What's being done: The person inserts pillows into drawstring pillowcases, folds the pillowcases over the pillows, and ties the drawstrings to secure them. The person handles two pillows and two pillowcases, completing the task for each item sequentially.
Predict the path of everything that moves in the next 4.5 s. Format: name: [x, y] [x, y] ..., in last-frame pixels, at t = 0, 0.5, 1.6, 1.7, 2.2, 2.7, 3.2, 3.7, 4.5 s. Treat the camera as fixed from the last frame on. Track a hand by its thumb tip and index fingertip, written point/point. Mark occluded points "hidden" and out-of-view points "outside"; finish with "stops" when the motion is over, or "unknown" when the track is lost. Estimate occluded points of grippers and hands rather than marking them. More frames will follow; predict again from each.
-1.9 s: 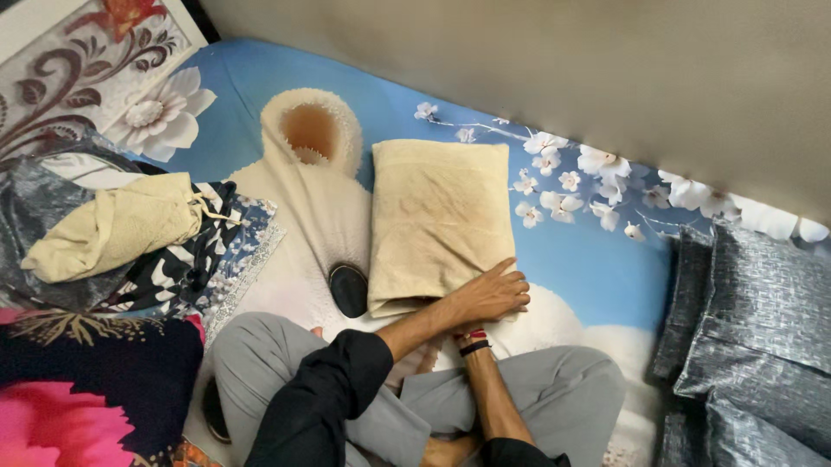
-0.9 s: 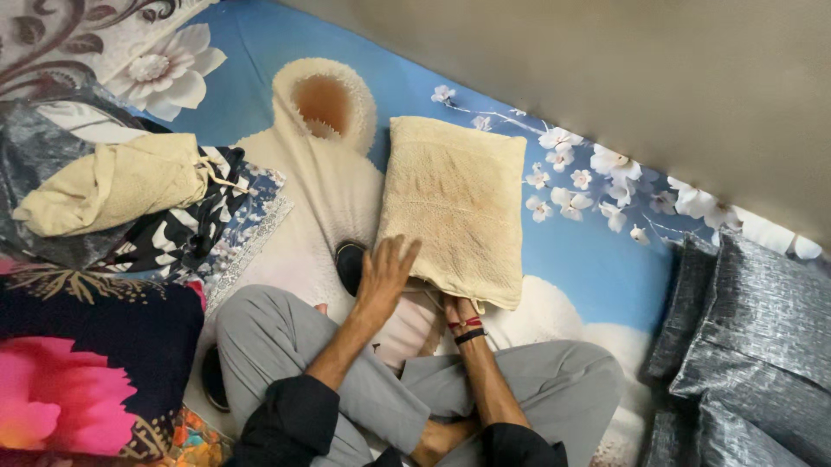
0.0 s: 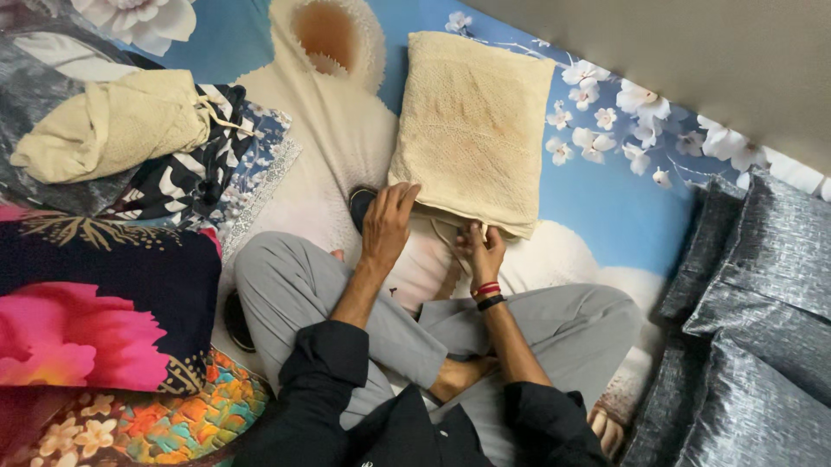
pillow in cream drawstring pillowcase: [471, 132] [468, 134] [470, 132] [470, 133] [466, 132] [467, 136] [447, 138] [445, 133] [452, 129]
left hand: [402, 216]/[416, 189] [437, 255]/[437, 245] [432, 208]/[425, 185] [433, 210]/[415, 180] [437, 216]/[430, 217] [412, 224]/[412, 213] [415, 239]/[419, 212] [399, 221]/[393, 212] [403, 213]/[402, 215]
right hand: [475, 225]/[473, 226] [533, 208]/[536, 204] [537, 197]/[533, 190] [534, 198]/[527, 192] [541, 203]/[548, 190] [437, 258]/[429, 244] [423, 231]/[415, 223] [424, 219]/[425, 214] [415, 221]/[412, 211]

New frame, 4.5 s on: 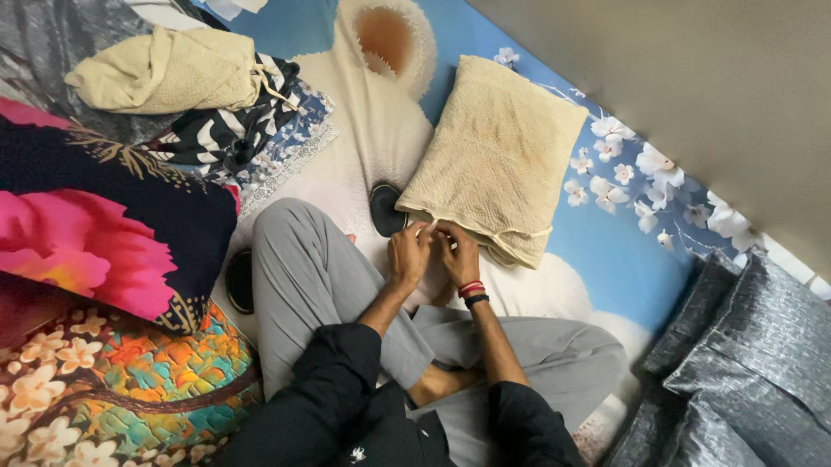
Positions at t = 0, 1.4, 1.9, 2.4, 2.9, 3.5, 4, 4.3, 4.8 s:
left hand: [431, 224]/[429, 226] [435, 226]/[432, 214] [432, 223]/[433, 216] [444, 228]/[441, 222] [447, 219]/[447, 212] [445, 221]/[438, 213] [447, 225]/[445, 205] [443, 220]/[446, 209] [444, 216]/[445, 213]
right hand: [440, 235]/[439, 225] [454, 220]/[458, 211] [462, 211]/[474, 207] [468, 210]/[476, 205] [464, 207]/[465, 199] [445, 222]/[445, 206] [452, 216]/[457, 207] [453, 210]/[458, 206] [455, 232]/[458, 220]

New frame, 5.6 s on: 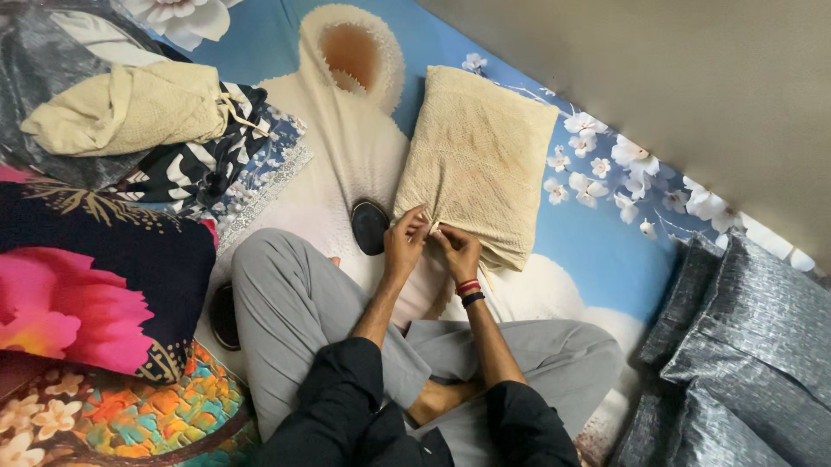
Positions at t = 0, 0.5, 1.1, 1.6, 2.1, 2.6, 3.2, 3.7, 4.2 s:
left hand: [428, 223]/[424, 208] [394, 211]/[393, 215] [420, 239]/[422, 235] [432, 251]/[435, 230] [478, 271]/[489, 261] [476, 286]/[486, 273] [465, 262]/[472, 255] [473, 259]/[464, 249] [460, 263]/[462, 252]
right hand: [438, 234]/[440, 228] [458, 231]/[455, 231] [497, 257]/[496, 257] [485, 279]/[490, 276] [482, 301]/[482, 289] [495, 294]/[492, 296] [491, 274]/[499, 252] [478, 251]/[479, 244] [472, 258]/[469, 247]

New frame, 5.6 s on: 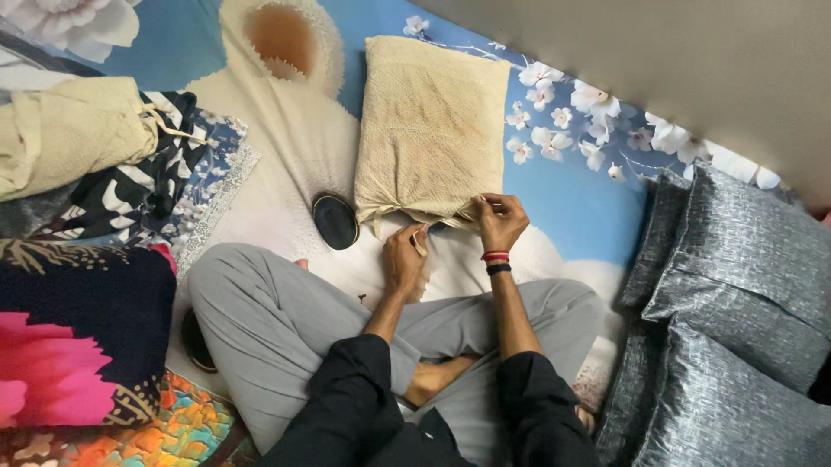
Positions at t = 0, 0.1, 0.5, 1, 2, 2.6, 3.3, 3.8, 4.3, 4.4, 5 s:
left hand: [421, 230]/[421, 228] [423, 228]/[421, 225] [431, 231]/[424, 226] [422, 228]/[420, 228] [440, 236]/[436, 231] [431, 233]/[429, 223] [433, 228]/[434, 220] [424, 234]/[438, 217] [435, 227]/[436, 218] [434, 228]/[435, 220] [429, 224]/[431, 215]
right hand: [481, 199]/[486, 197] [480, 198]/[483, 195] [451, 233]/[456, 222] [455, 232]/[456, 228] [469, 218]/[463, 211] [448, 216]/[452, 204] [448, 225]/[454, 212] [457, 226]/[461, 210] [448, 234]/[449, 225] [448, 233]/[448, 224] [444, 226]/[441, 228]

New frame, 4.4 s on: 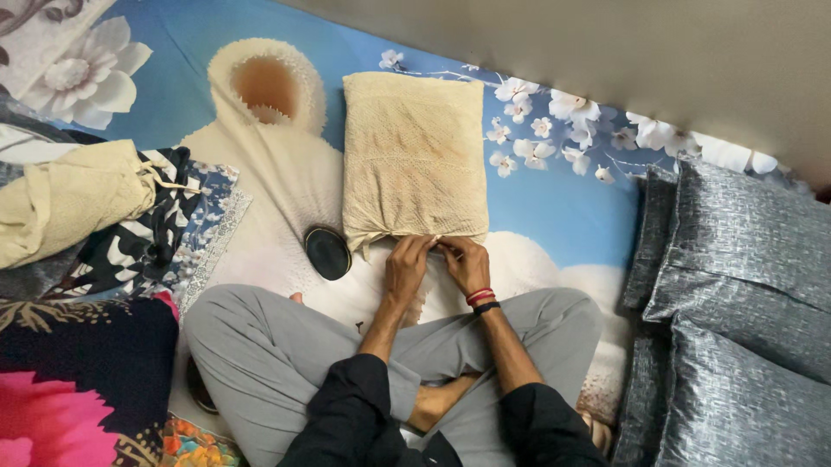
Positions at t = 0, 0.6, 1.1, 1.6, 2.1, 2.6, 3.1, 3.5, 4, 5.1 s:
left hand: [428, 244]/[429, 236] [422, 241]/[423, 232] [425, 243]/[427, 234] [426, 241]/[426, 238] [419, 244]/[430, 232] [419, 252]/[431, 237] [403, 249]/[405, 244] [421, 245]/[414, 241] [402, 246]/[398, 248] [414, 248]/[418, 233]
right hand: [443, 247]/[442, 238] [440, 241]/[437, 243] [440, 241]/[436, 241] [443, 245]/[439, 239] [446, 243]/[446, 239] [443, 244]/[442, 240] [460, 231]/[460, 229] [446, 237]/[443, 228] [457, 229]/[457, 228] [428, 244]/[425, 232]

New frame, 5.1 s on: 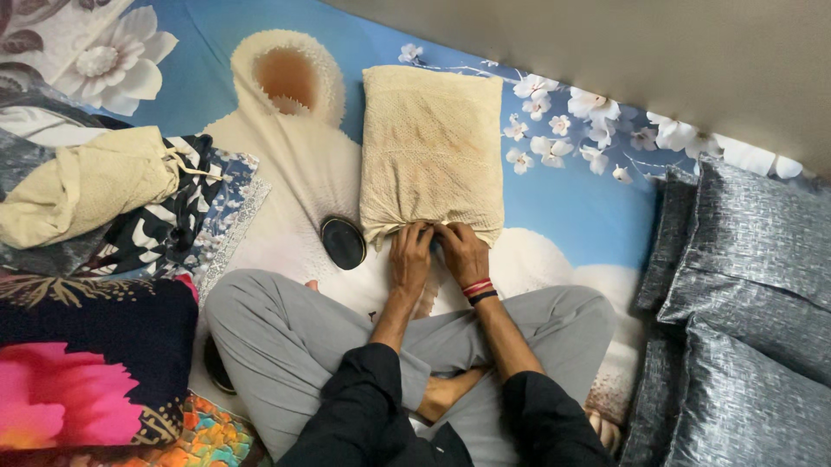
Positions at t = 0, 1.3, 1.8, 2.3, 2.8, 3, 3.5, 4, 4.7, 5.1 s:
pillow in cream drawstring pillowcase: [432, 154] [433, 155] [433, 157] [429, 156] [434, 165] [432, 158] [429, 172] [434, 179] [433, 163] [430, 167]
left hand: [427, 241]/[431, 226] [372, 234]/[378, 230] [383, 226]/[390, 218] [381, 204]/[386, 197] [404, 173]/[400, 167] [402, 165]/[399, 169] [399, 120]/[394, 122] [344, 90]/[341, 101] [386, 150]/[364, 163] [497, 168]/[490, 157]
right hand: [441, 237]/[439, 225] [423, 227]/[431, 233] [438, 233]/[448, 223] [469, 195]/[476, 195] [471, 169]/[477, 173] [464, 167]/[472, 187] [482, 121]/[484, 136] [511, 94]/[516, 112] [437, 150]/[453, 129] [523, 166]/[488, 161]

